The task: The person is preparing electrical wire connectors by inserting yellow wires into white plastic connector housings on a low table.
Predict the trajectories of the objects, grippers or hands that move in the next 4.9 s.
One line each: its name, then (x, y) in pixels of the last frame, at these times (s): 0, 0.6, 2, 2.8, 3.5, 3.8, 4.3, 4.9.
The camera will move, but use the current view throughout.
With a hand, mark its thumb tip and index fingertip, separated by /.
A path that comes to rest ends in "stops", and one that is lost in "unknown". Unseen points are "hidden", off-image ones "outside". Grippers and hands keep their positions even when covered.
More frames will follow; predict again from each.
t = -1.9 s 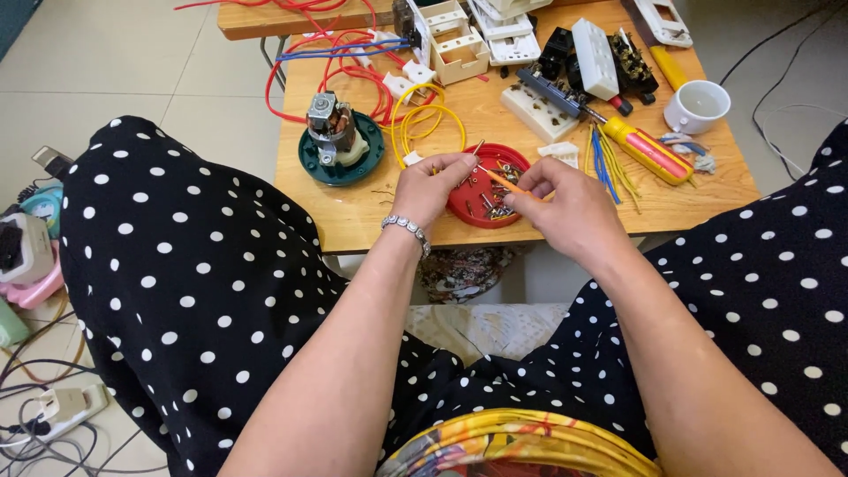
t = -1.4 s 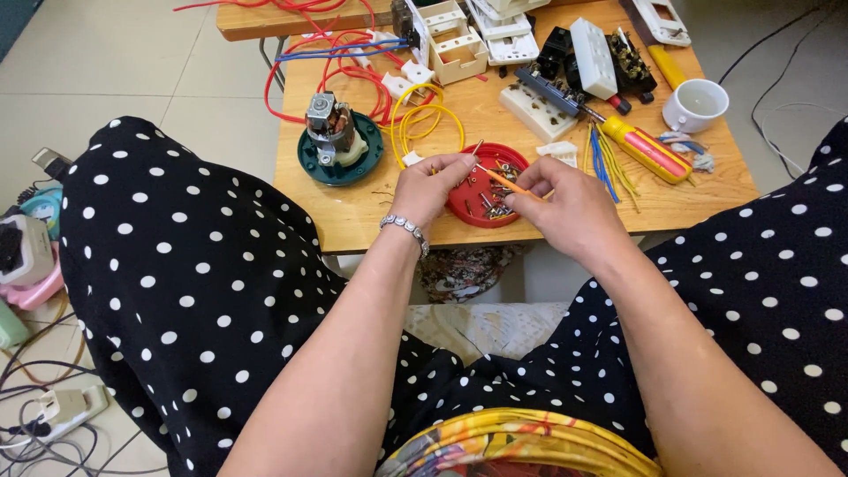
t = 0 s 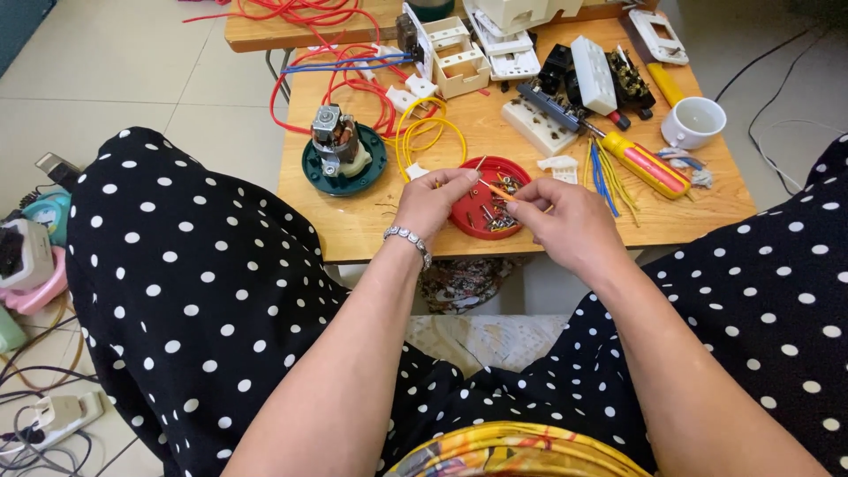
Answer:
small orange screwdriver: (509, 197) (509, 200) (506, 199) (505, 199) (505, 197) (506, 200) (507, 204) (526, 185)
small metal pin: (480, 164) (485, 166) (489, 168) (492, 170) (494, 170) (495, 172) (496, 176) (479, 174)
right hand: (520, 213)/(519, 208) (523, 210)/(514, 221) (518, 210)/(510, 212) (516, 214)/(508, 211) (515, 208)/(509, 205) (515, 211)/(505, 212) (514, 207)/(505, 212) (532, 194)/(526, 202)

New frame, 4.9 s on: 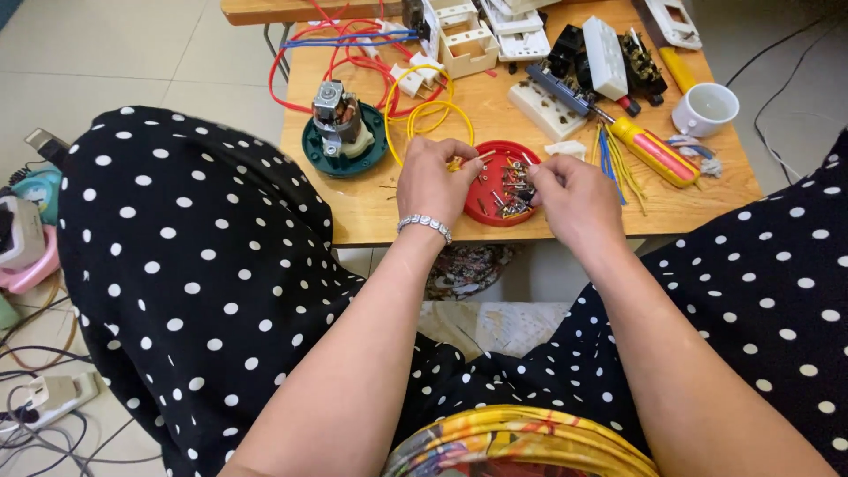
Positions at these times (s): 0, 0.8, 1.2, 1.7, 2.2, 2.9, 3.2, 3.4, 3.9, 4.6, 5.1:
small orange screwdriver: (533, 167) (527, 169) (526, 167) (528, 166) (548, 164) (549, 173) stops
white two-pin plug: (425, 156) (425, 156) (425, 156) (425, 156) (438, 162) (434, 156) (437, 119) (415, 85) (417, 85) (426, 100) (421, 103)
coiled yellow wire: (427, 114) (424, 103) (421, 105) (432, 112) (433, 110) (425, 112) (426, 104) (439, 125) (439, 130) stops
left hand: (476, 167)/(473, 159) (465, 154)/(461, 137) (436, 172)/(429, 155) (430, 174)/(410, 153) (428, 173)/(443, 153) (426, 175)/(424, 147) (442, 142)/(422, 118) (419, 99)/(407, 94) (410, 96)/(408, 89) (414, 102)/(422, 100) (403, 102)/(422, 105)
right hand: (538, 176)/(532, 185) (533, 177)/(527, 186) (532, 177)/(527, 186) (535, 178)/(529, 185) (540, 179)/(545, 172) (540, 189)/(548, 173) (542, 191)/(549, 179) (543, 189)/(551, 178) (540, 190)/(547, 180) stops

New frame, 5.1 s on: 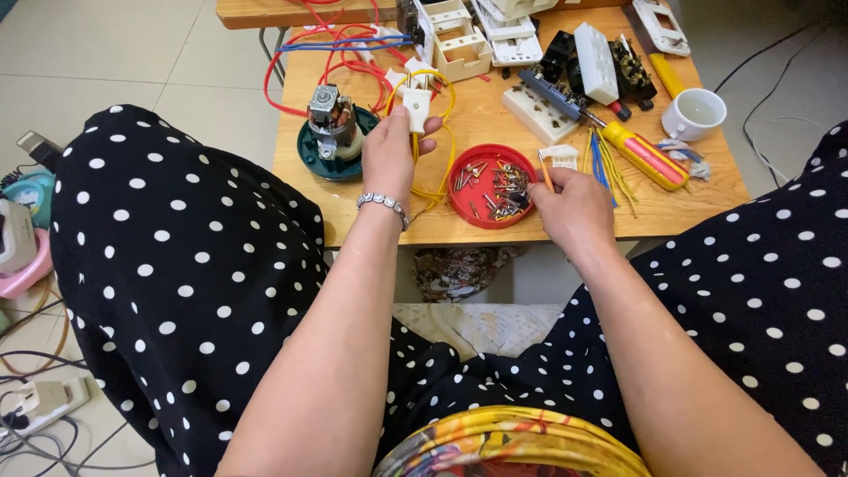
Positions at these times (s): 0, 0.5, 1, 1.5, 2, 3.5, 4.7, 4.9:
small orange screwdriver: (547, 179) (547, 178) (544, 182) (542, 173) (519, 170) (518, 197) (516, 205) (515, 203)
white two-pin plug: (416, 107) (450, 126) (444, 127) (449, 137) (443, 141) (454, 155) stops
coiled yellow wire: (432, 139) (420, 104) (405, 112) (410, 115) (409, 117) (415, 122) stops
red round dish of screws: (492, 187) (492, 187) (488, 184) (478, 177) (478, 177) (509, 188) stops
left hand: (399, 107)/(417, 110) (456, 146)/(449, 100) (442, 147)/(449, 96) (449, 154)/(440, 131) (443, 155)/(433, 136) (455, 173)/(449, 163) stops
right hand: (538, 191)/(538, 181) (540, 191)/(539, 179) (529, 196)/(535, 175) (533, 185)/(532, 172) (519, 190)/(520, 170) (533, 207)/(523, 198) (529, 215)/(519, 205) (530, 214)/(520, 203)

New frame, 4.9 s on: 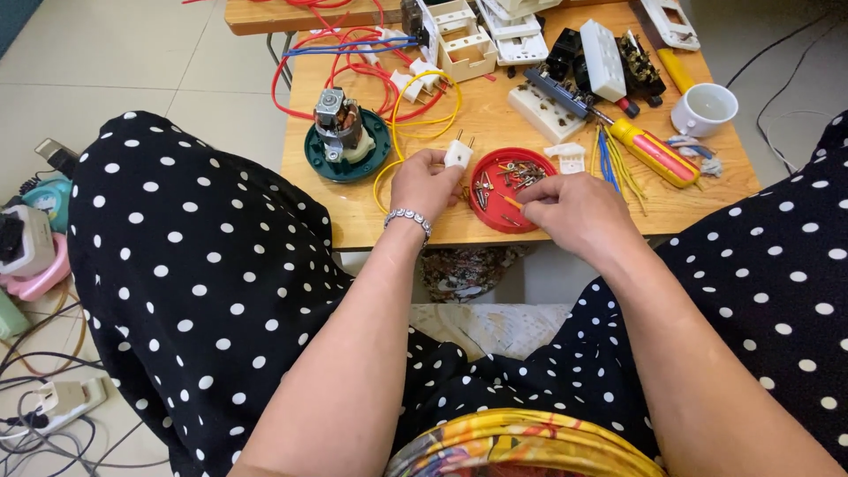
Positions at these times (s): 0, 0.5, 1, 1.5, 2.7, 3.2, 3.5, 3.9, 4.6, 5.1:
small orange screwdriver: (518, 205) (516, 196) (514, 196) (518, 193) (506, 176) (507, 176) (522, 197) (516, 185) stops
white two-pin plug: (457, 155) (457, 156) (457, 155) (459, 145) (473, 147) (476, 146) (479, 148) (487, 155) stops
left hand: (458, 173)/(449, 163) (458, 174)/(452, 164) (457, 174)/(451, 164) (457, 160)/(451, 146) (471, 166)/(464, 153) (473, 166)/(466, 148) (476, 167)/(474, 146) (481, 175)/(479, 155) stops
right hand: (533, 216)/(523, 205) (535, 206)/(526, 194) (529, 210)/(520, 195) (532, 214)/(520, 192) (521, 189)/(514, 177) (520, 186)/(513, 175) (517, 181)/(508, 180) (520, 190)/(515, 180) (528, 193)/(514, 198) (532, 196)/(524, 192)

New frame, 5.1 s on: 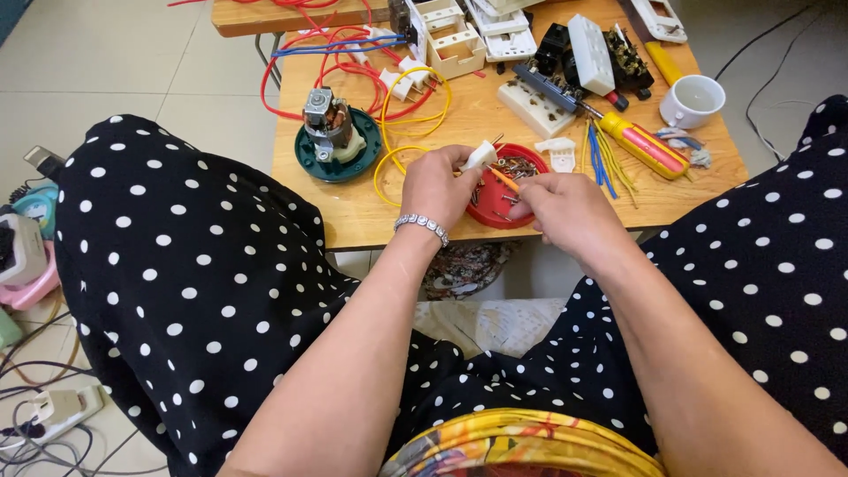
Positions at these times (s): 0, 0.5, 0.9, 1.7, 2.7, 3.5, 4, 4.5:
right hand: (525, 193)/(517, 189) (525, 194)/(515, 187) (521, 198)/(512, 181) (526, 202)/(517, 181) (517, 201)/(509, 181) (525, 207)/(520, 188) (527, 212)/(516, 181) (533, 205)/(515, 182)

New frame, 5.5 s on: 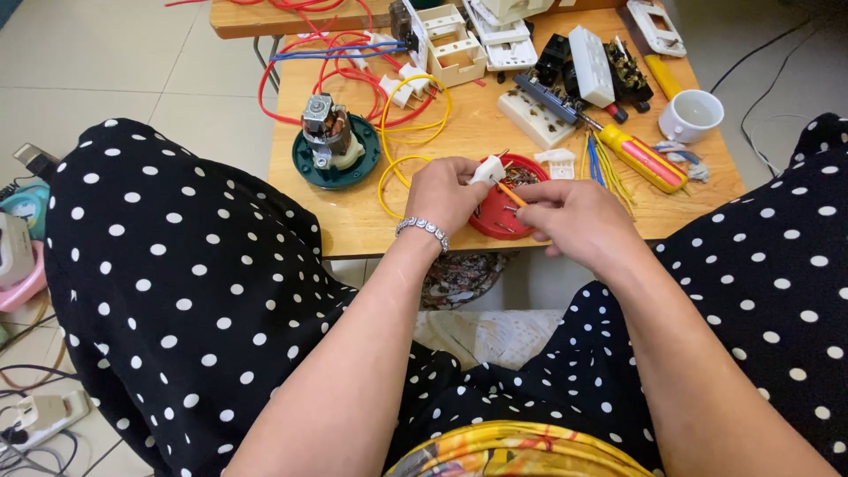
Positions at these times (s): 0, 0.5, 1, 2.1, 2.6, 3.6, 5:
small orange screwdriver: (518, 200) (521, 199) (524, 199) (517, 206) (516, 207) (539, 155) (596, 150)
white two-pin plug: (489, 171) (489, 171) (487, 170) (484, 164) (475, 154) (500, 160) (478, 160)
left hand: (480, 190)/(476, 172) (479, 190)/(477, 173) (479, 188)/(477, 167) (461, 176)/(482, 154) (465, 169)/(471, 149) (503, 182)/(496, 160) (477, 181)/(467, 162)
right hand: (524, 218)/(522, 197) (529, 222)/(519, 193) (529, 217)/(515, 191) (531, 224)/(521, 207) (529, 225)/(519, 207) (519, 157)/(527, 172) (578, 156)/(605, 147)

